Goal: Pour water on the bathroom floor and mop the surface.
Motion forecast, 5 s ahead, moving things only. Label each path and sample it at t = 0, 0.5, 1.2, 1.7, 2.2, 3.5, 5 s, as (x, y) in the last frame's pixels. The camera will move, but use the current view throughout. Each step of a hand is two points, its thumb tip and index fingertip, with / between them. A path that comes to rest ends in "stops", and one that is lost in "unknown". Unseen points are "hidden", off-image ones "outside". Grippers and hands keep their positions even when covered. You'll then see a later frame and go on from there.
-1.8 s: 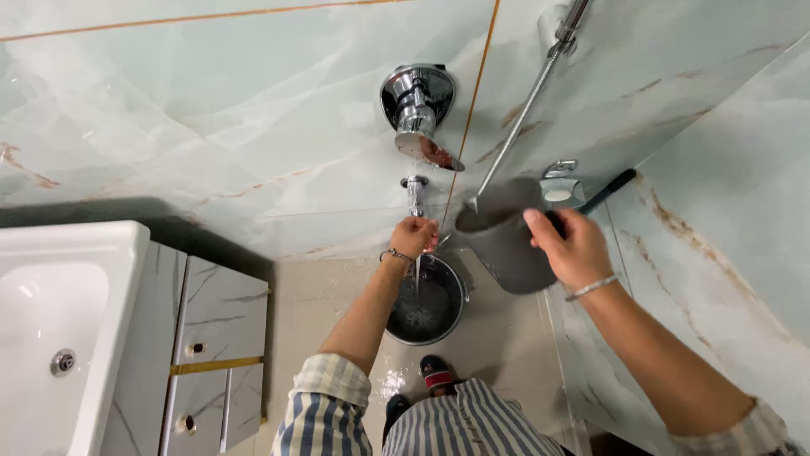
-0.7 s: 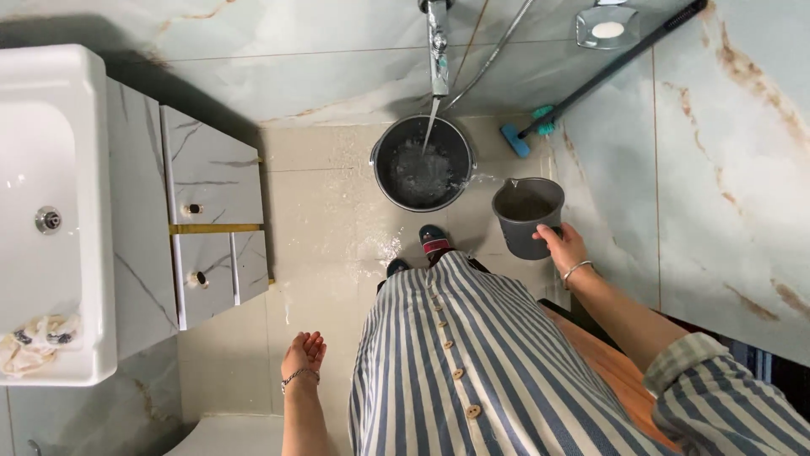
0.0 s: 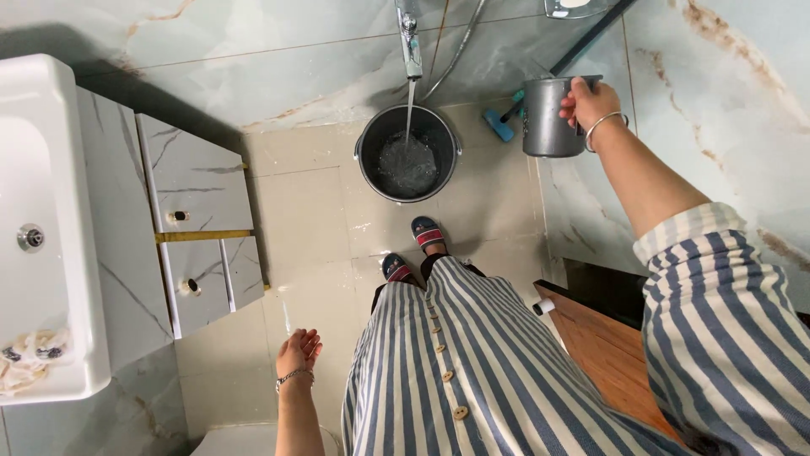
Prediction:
grey plastic mug: (553, 117) (532, 211) (582, 177) (453, 159) (409, 122) (354, 383) (400, 308)
left hand: (296, 330)/(304, 329) (304, 348)/(311, 348) (313, 321)/(318, 323) (393, 296)/(395, 295) (413, 280)/(415, 281) (432, 388)/(434, 383) (417, 312)/(430, 308)
right hand: (572, 81)/(568, 99) (547, 188)/(547, 199) (646, 155)/(630, 167) (452, 177)/(465, 173) (420, 151)/(415, 142) (366, 385)/(370, 366) (425, 318)/(418, 309)

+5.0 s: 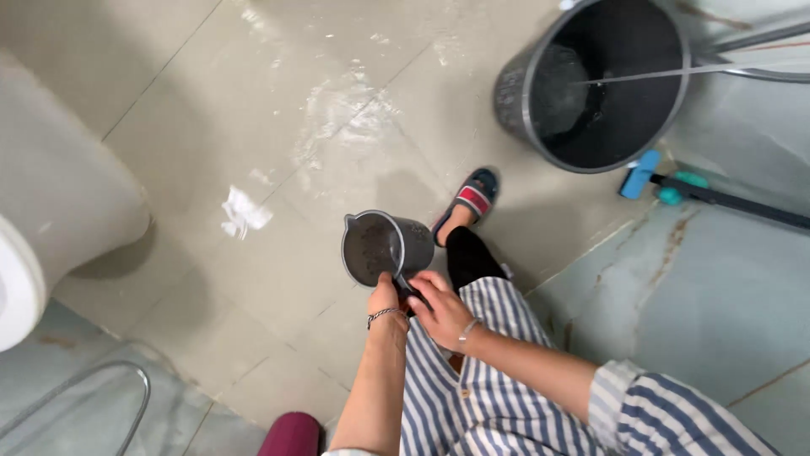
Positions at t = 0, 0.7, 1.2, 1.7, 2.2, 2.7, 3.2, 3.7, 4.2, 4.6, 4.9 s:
grey plastic mug: (385, 248) (442, 217) (441, 220) (392, 228) (356, 245) (348, 242) (345, 246) (344, 246) (342, 249) (335, 255) (332, 258)
blue long-handled floor scrubber: (728, 201) (728, 201) (711, 256) (521, 213) (465, 137) (478, 160) (479, 169) (478, 162) (469, 151) (478, 166) (474, 164)
left hand: (389, 265)/(405, 275) (430, 243)/(421, 248) (428, 246)/(419, 259) (379, 256)/(382, 269) (345, 278)/(351, 292) (342, 274)/(351, 285) (341, 278)/(350, 284) (341, 280)/(350, 287) (340, 282)/(349, 289) (333, 288)/(342, 294) (330, 288)/(338, 297)

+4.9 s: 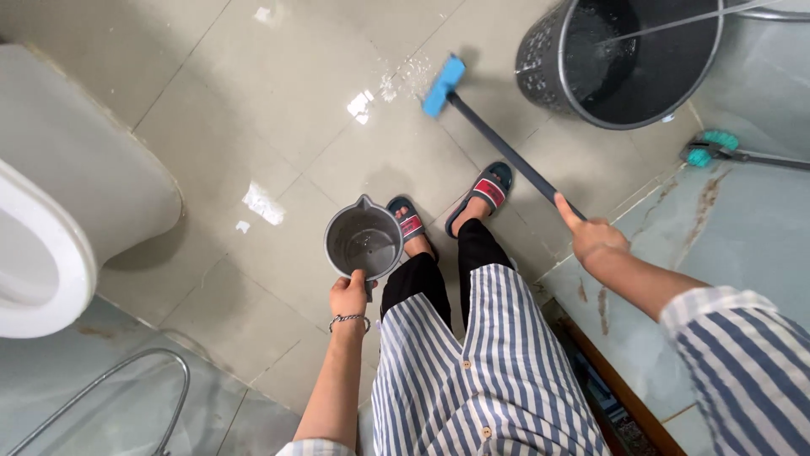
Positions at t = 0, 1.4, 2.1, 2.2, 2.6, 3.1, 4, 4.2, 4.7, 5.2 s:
grey plastic mug: (364, 239) (378, 242) (377, 241) (377, 232) (425, 207) (475, 191) (676, 31) (701, 20) (776, 0) (611, 60)
blue long-handled floor scrubber: (506, 151) (460, 136) (613, 265) (636, 268) (708, 221) (753, 188) (742, 153) stops
left hand: (362, 269)/(369, 278) (369, 273)/(374, 284) (368, 268)/(371, 276) (368, 260)/(369, 269) (414, 230)/(411, 235) (462, 213)/(457, 225) (718, 27)/(680, 65) (745, 21)/(703, 51) (786, 32)/(752, 39) outside/(786, 17)
right hand: (586, 236)/(563, 194) (504, 212)/(500, 186) (642, 337)/(645, 316) (666, 328)/(674, 323) (765, 270)/(763, 250) (801, 252)/(809, 237) outside/(767, 5) (790, 21)/(760, 30) (782, 23)/(712, 50) (624, 82)/(646, 66)

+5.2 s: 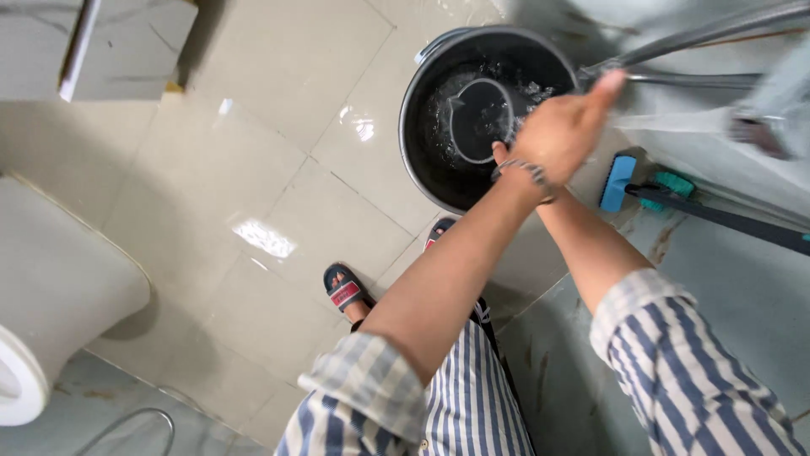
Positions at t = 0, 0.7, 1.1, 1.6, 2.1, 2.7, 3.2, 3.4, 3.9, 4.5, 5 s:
grey plastic mug: (482, 120) (487, 77) (478, 211) (200, 299) (196, 315) (231, 326) (446, 208) (477, 165) (474, 102) (457, 206) (508, 292)
left hand: (614, 79)/(605, 104) (365, 211)/(381, 229) (343, 301)/(358, 306) (262, 365)/(282, 361) (267, 374)/(281, 370) (264, 368)/(276, 364) (301, 343)/(311, 340) (319, 338)/(323, 338) (342, 323)/(349, 324) (309, 337)/(316, 336) (304, 310)/(310, 312)
right hand: (498, 144)/(521, 122) (505, 105)/(508, 111) (509, 233)/(516, 228) (192, 325)/(212, 298) (229, 348)/(238, 324) (213, 349)/(233, 332) (464, 227)/(470, 233) (489, 183)/(505, 179) (447, 124)/(466, 124) (454, 245)/(452, 245) (517, 289)/(510, 298)

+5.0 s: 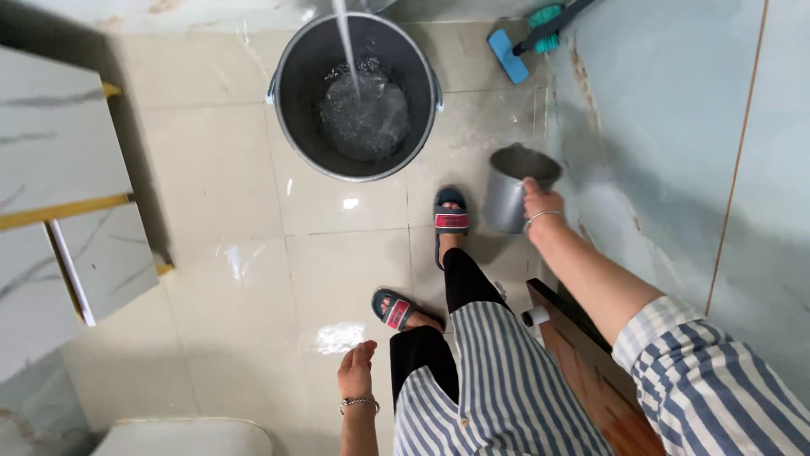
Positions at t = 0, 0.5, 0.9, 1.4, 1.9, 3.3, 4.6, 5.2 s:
grey plastic mug: (519, 187) (557, 177) (535, 220) (506, 199) (378, 101) (465, 240) (489, 280) (487, 250)
left hand: (360, 345)/(370, 342) (399, 304)/(403, 305) (413, 280)/(417, 284) (328, 260)/(332, 262) (267, 260)/(278, 261) (344, 289)/(346, 293) (431, 289)/(428, 291) (421, 292)/(421, 295)
right hand: (523, 178)/(527, 191) (558, 190)/(560, 191) (563, 215)/(554, 225) (563, 212)/(547, 221) (348, 131)/(364, 119) (463, 264)/(462, 271) (489, 290)/(486, 297) (484, 277)/(486, 281)

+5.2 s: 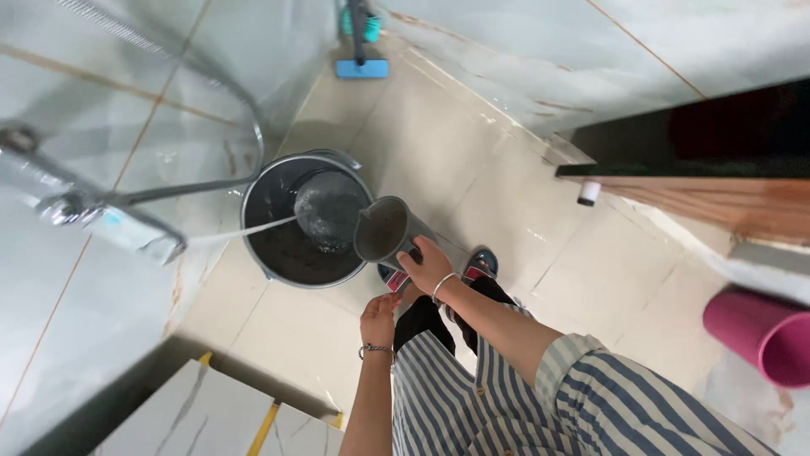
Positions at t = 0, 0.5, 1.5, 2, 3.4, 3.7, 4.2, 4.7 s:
grey plastic mug: (390, 233) (367, 264) (287, 216) (287, 178) outside outside hidden outside
left hand: (386, 295)/(394, 296) (361, 334)/(369, 332) (384, 350)/(394, 341) (391, 346)/(400, 337) outside outside outside outside
right hand: (400, 254)/(415, 252) (377, 283)/(395, 276) (307, 230)/(304, 217) (306, 200)/(310, 185) outside outside unknown

